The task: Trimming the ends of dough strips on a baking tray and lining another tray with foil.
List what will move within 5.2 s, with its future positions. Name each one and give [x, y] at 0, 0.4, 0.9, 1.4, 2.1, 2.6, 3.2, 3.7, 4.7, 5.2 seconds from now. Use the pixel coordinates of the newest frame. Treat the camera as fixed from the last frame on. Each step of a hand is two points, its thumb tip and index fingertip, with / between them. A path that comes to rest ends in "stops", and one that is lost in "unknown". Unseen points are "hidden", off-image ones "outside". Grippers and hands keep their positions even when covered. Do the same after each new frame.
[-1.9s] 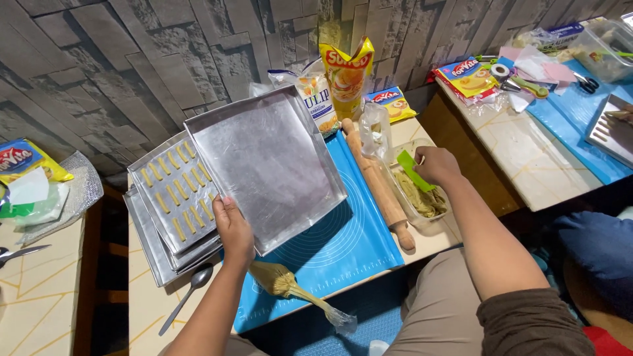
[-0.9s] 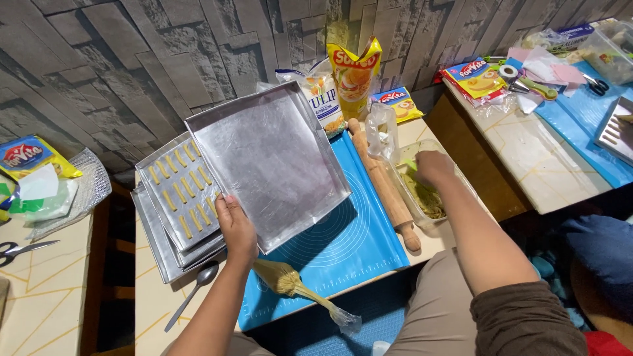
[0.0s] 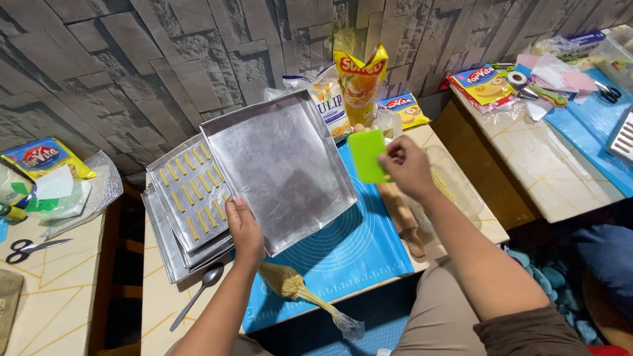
empty metal baking tray: [280, 170] [277, 168] [277, 168] [294, 184] [329, 224] [334, 225] [336, 222] [327, 229] [331, 220] [331, 220]
green plastic dough scraper: [368, 156] [343, 171] [334, 179] [369, 150] [445, 189] [442, 189] stops
white tissue: hidden hidden hidden hidden [264, 164] [264, 164] [264, 164] [258, 166] [319, 201] [319, 201]
left hand: [234, 201]/[244, 196] [232, 202]/[242, 196] [231, 201]/[242, 196] [244, 202]/[253, 198] [282, 224]/[278, 211] [299, 228]/[280, 225] [300, 223]/[285, 218] [297, 229]/[286, 217] [283, 251]/[280, 243] [291, 305]/[293, 262]
right hand: [382, 156]/[388, 150] [353, 168]/[358, 164] [345, 176]/[349, 172] [381, 148]/[391, 140] [447, 184]/[448, 182] [401, 161]/[401, 155] [307, 182]/[299, 174] [269, 181]/[265, 167] [338, 227]/[337, 213] [342, 234]/[339, 219]

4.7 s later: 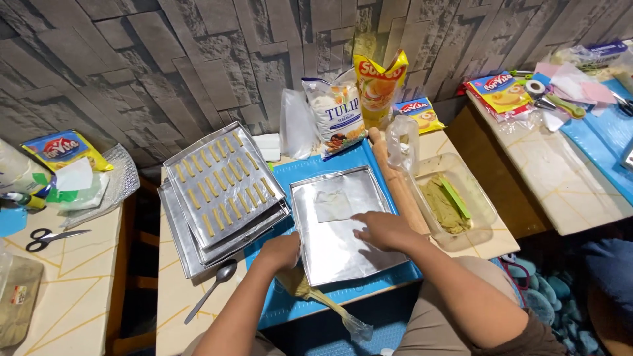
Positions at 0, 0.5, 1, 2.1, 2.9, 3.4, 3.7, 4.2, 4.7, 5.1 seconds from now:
white tissue: [333, 205] [333, 205] [333, 205] [331, 213] [322, 248] [312, 223] [306, 207] [305, 193] [304, 198] [314, 229]
left hand: [299, 252]/[297, 244] [306, 305]/[309, 263] [292, 286]/[306, 265] [311, 268]/[306, 261] [307, 271]/[306, 267] [307, 281]/[308, 273] [304, 282]/[305, 271] [303, 277]/[306, 268] [307, 256]/[300, 240] [302, 253]/[298, 237]
right hand: [356, 232]/[354, 218] [357, 238]/[355, 224] [355, 246]/[352, 235] [323, 234]/[329, 210] [320, 272]/[319, 252] [313, 244]/[306, 227] [304, 229]/[299, 211] [299, 211]/[295, 196] [304, 220]/[295, 202] [317, 250]/[306, 232]

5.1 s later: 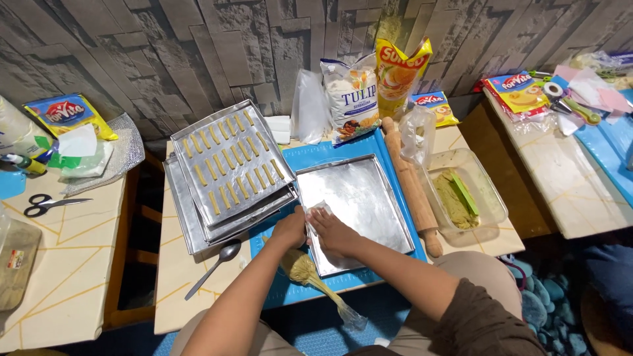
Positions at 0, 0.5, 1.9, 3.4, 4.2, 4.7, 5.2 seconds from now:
white tissue: [318, 215] [332, 243] [308, 178] [329, 230] [319, 177] [330, 210] [354, 251]
left hand: [306, 238]/[302, 221] [315, 247]/[303, 208] [312, 244]/[299, 207] [316, 249]/[301, 202] stops
right hand: [319, 236]/[308, 218] [326, 271]/[323, 250] [300, 200]/[298, 180] [322, 248]/[320, 232] [316, 189]/[315, 175] [330, 227]/[325, 209] [346, 269]/[351, 252]

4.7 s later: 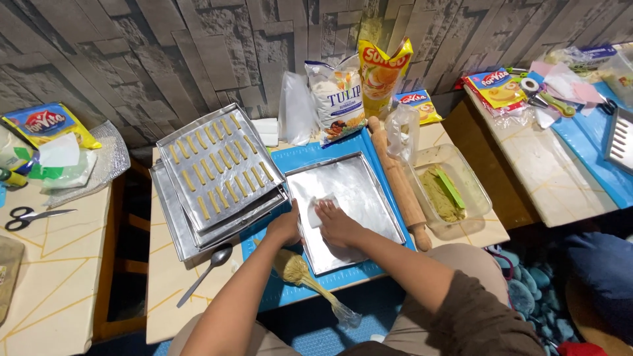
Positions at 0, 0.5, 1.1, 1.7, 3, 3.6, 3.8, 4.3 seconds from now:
white tissue: [320, 209] [345, 248] [324, 197] [319, 174] [347, 222] [333, 174] [332, 171] [347, 208]
right hand: [320, 226]/[315, 208] [338, 266]/[342, 249] [316, 211]/[322, 195] [312, 185]/[317, 171] [337, 239]/[345, 218] [319, 185]/[330, 171] [318, 182]/[329, 168] [338, 225]/[344, 206]

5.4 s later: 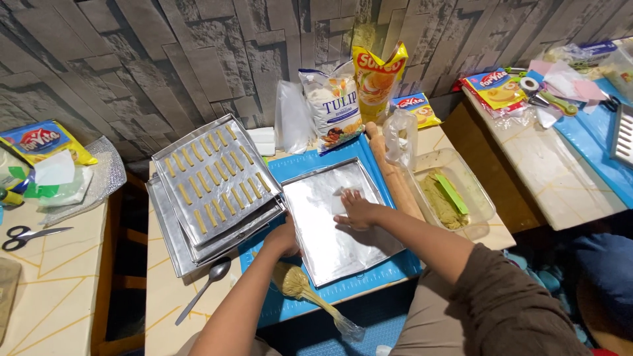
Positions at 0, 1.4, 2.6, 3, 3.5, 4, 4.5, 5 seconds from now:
white tissue: [345, 201] [380, 252] [346, 170] [346, 180] [378, 242] [376, 235] [359, 191] [345, 169]
right hand: [330, 219]/[343, 198] [365, 274]/[380, 251] [329, 183]/[344, 167] [331, 194]/[345, 177] [357, 263]/[372, 242] [355, 254]/[373, 236] [341, 211]/[358, 189] [329, 179]/[345, 165]

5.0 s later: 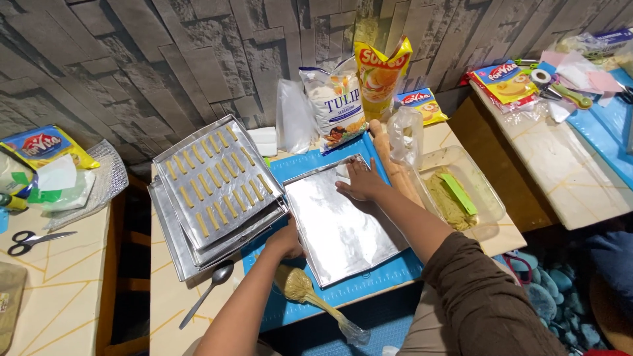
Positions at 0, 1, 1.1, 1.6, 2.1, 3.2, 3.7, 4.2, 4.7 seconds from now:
white tissue: [348, 169] [297, 186] [296, 186] [294, 189] [311, 228] [383, 246] [386, 231] [366, 204] [353, 179]
right hand: [332, 180]/[348, 165] [286, 202]/[293, 186] [289, 203]/[290, 187] [298, 209]/[287, 193] [321, 249]/[306, 233] [365, 270]/[377, 254] [366, 252]/[389, 241] [345, 227]/[370, 216] [332, 202]/[352, 179]

